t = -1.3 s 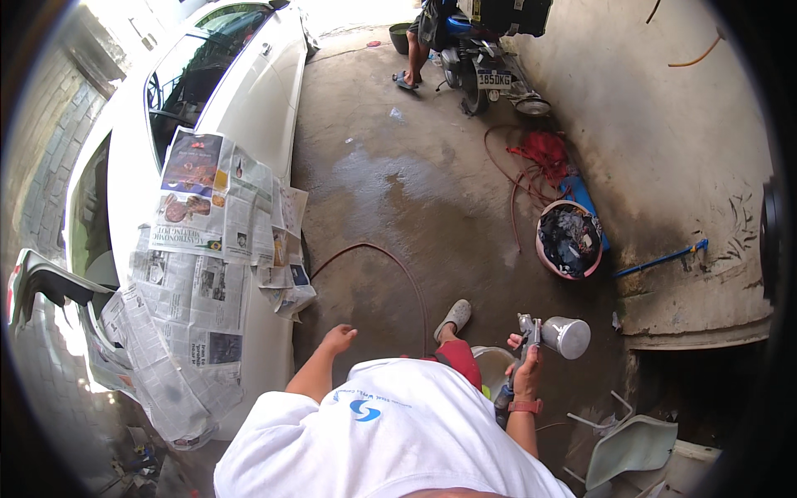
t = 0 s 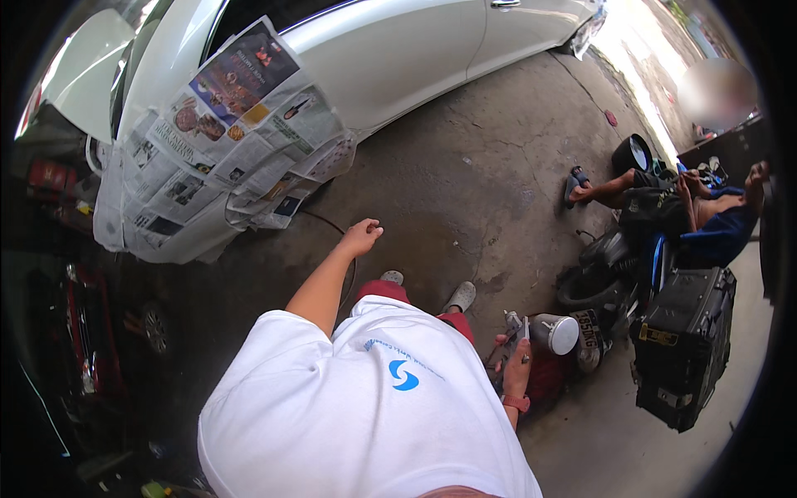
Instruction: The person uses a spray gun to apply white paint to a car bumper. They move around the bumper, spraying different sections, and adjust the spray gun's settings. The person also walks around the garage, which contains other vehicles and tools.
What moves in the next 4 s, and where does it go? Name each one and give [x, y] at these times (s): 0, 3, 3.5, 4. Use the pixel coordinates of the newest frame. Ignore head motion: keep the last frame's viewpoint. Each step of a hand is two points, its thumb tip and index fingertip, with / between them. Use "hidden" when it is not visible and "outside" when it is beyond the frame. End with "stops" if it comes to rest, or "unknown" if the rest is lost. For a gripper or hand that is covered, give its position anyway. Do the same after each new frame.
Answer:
metal paint spray gun with cup: [533, 334] [179, 324] [177, 315] [157, 326]
red air hose: [334, 225] [176, 306] [170, 274] [161, 298]
right hand: [526, 337]/[508, 336] [184, 338]/[183, 325] [179, 326]/[182, 319] [159, 333]/[160, 328]

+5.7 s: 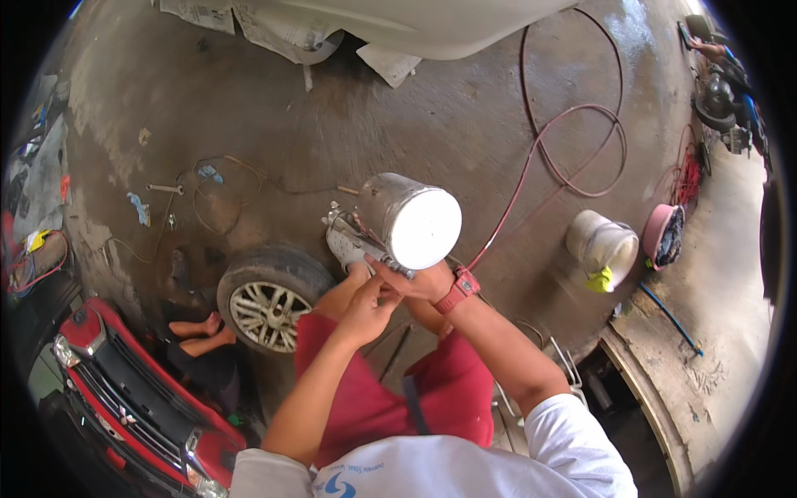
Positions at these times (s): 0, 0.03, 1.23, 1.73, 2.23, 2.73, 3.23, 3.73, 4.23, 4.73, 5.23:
metal paint spray gun with cup: [387, 233] [385, 223] [452, 137] [470, 153] [449, 138] [466, 138] [482, 151] [488, 146] [514, 166] [560, 180] [509, 155]
red air hose: [536, 144] [530, 138] [535, 186] [574, 176] [528, 174] [511, 185] [507, 190] [514, 182] [541, 221] [565, 230] [543, 226]
left hand: [397, 293]/[398, 282] [393, 283]/[396, 273] [422, 191]/[419, 190] [430, 194]/[426, 193] [419, 189]/[418, 188] [430, 186]/[433, 182] [427, 168]/[430, 166] [424, 161]/[429, 161] [429, 158]/[436, 155] [442, 153]/[449, 150] [441, 146]/[448, 139]
right hand: [376, 270]/[371, 254] [374, 260]/[370, 244] [465, 159]/[426, 152] [479, 186]/[442, 160] [457, 156]/[423, 152] [476, 159]/[446, 142] [488, 166]/[455, 142] [497, 163]/[464, 128] [525, 192]/[499, 138] [577, 206]/[537, 150] [545, 187]/[476, 121]

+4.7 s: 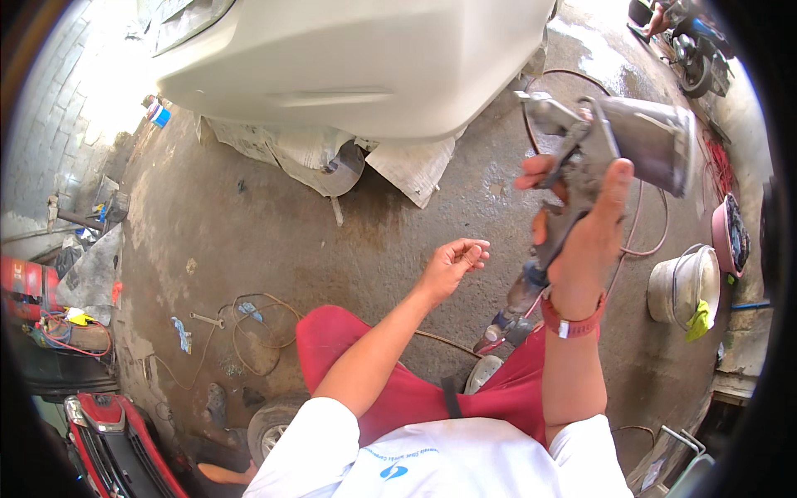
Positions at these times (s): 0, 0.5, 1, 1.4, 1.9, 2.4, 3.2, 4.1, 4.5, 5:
metal paint spray gun with cup: [593, 149] [480, 85] [605, 42] [585, 130] [551, 191] [472, 201] [423, 214] hidden hidden hidden
red air hose: [638, 212] [592, 160] [516, 153] [635, 190] [605, 251] [556, 208] [549, 146] hidden hidden hidden
left hand: [479, 247]/[487, 245] [477, 242]/[483, 235] [475, 235]/[483, 233] [466, 234]/[474, 232] [467, 236]/[475, 233] [467, 244]/[470, 242] [436, 390]/[430, 379] unknown
right hand: [627, 157]/[553, 142] [523, 58]/[440, 93] [643, 21]/[560, 21] [615, 134]/[548, 128] [563, 190]/[520, 190] [487, 201]/[453, 218] [406, 283]/[387, 223] unknown

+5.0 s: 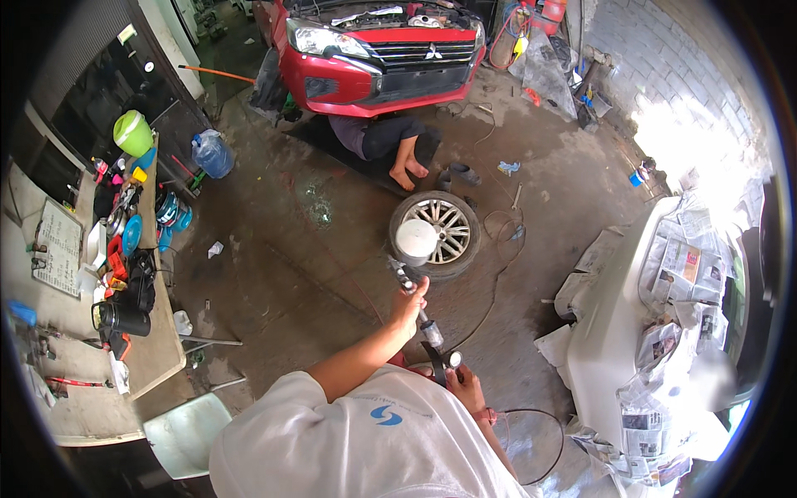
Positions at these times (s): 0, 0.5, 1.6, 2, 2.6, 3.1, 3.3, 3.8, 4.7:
metal paint spray gun with cup: [410, 266] [316, 275] [367, 306] [400, 329] [356, 367] [412, 313] [455, 349] [484, 382] [459, 251]
red air hose: [508, 423] [475, 412] [505, 465] [494, 476] [512, 470] [520, 479] [538, 489] [542, 480] [517, 464]
left hand: [425, 277]/[414, 288] [335, 273]/[330, 293] [384, 304]/[372, 328] [417, 329]/[398, 350] [376, 293]/[371, 282] [420, 314]/[416, 327] [467, 350]/[475, 362] [487, 386]/[488, 389] [459, 247]/[459, 278]
right hand: [446, 372]/[452, 372] [379, 376]/[389, 372] [407, 433]/[415, 428] [419, 450]/[411, 442] [451, 441]/[447, 439] [491, 426]/[486, 422] [546, 413]/[538, 401] [707, 374]/[686, 372] [473, 422]/[471, 418]

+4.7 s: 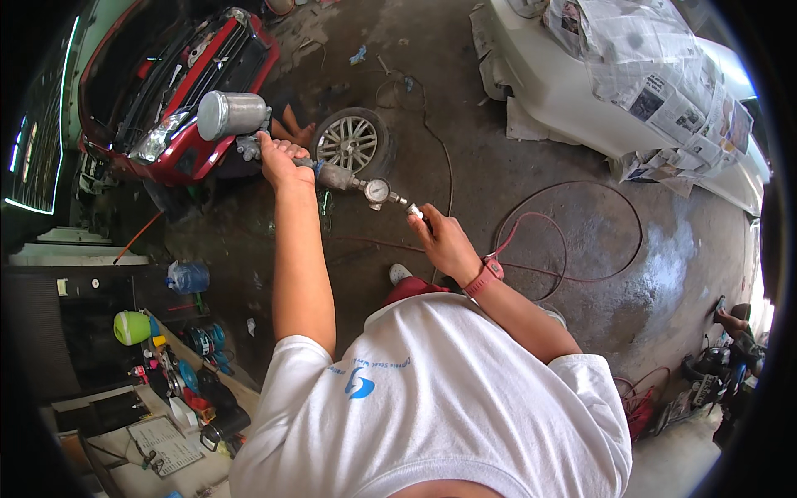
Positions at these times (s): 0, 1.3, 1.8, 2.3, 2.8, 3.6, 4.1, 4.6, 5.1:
metal paint spray gun with cup: [253, 134] [240, 160] [405, 154] [488, 258] [475, 309] [425, 297] [473, 318] [431, 320] [410, 326]
red air hose: [521, 219] [474, 235] [505, 245] [423, 261] [421, 289] [487, 346] [422, 305] [538, 353] [517, 347]
left hand: [254, 133]/[273, 145] [244, 156]/[261, 178] [341, 172]/[406, 161] [425, 275]/[438, 293] [429, 353]/[426, 359] [423, 348]/[420, 355] [437, 335]/[435, 348] [429, 343]/[435, 351] [418, 342]/[424, 349]
right hand: [411, 219]/[420, 220] [374, 244]/[366, 249] [375, 191]/[397, 168] [461, 256]/[469, 243] [440, 304]/[459, 287] [387, 300]/[419, 274] [442, 311]/[454, 295] [402, 319]/[429, 299] [381, 333]/[399, 317]

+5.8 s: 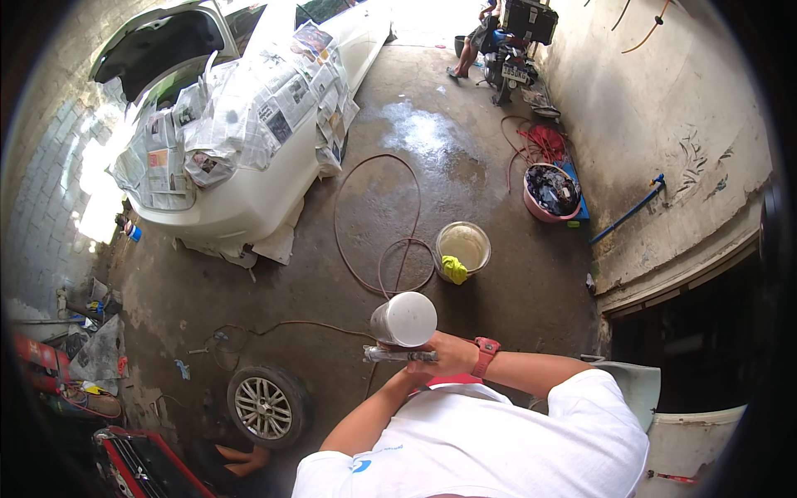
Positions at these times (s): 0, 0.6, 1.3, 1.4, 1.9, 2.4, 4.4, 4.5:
metal paint spray gun with cup: [401, 341] [399, 348] [401, 352] [403, 350] [402, 339] [403, 340] [207, 435] [204, 437]
red air hose: [392, 244] [391, 245] [386, 260] [384, 261] [376, 261] [374, 262] [334, 332] [333, 336]
left hand: [444, 359]/[451, 353] [447, 362]/[454, 355] [448, 361]/[455, 352] [449, 362]/[455, 353] [449, 356]/[455, 343] [452, 359]/[459, 352] [210, 433]/[222, 429] [203, 432]/[215, 428]
right hand: [408, 369]/[388, 348] [406, 374]/[392, 359] [410, 377]/[390, 357] [411, 379]/[391, 356] [407, 371]/[389, 346] [407, 368]/[386, 345] [334, 407]/[329, 396] [325, 408]/[319, 394]

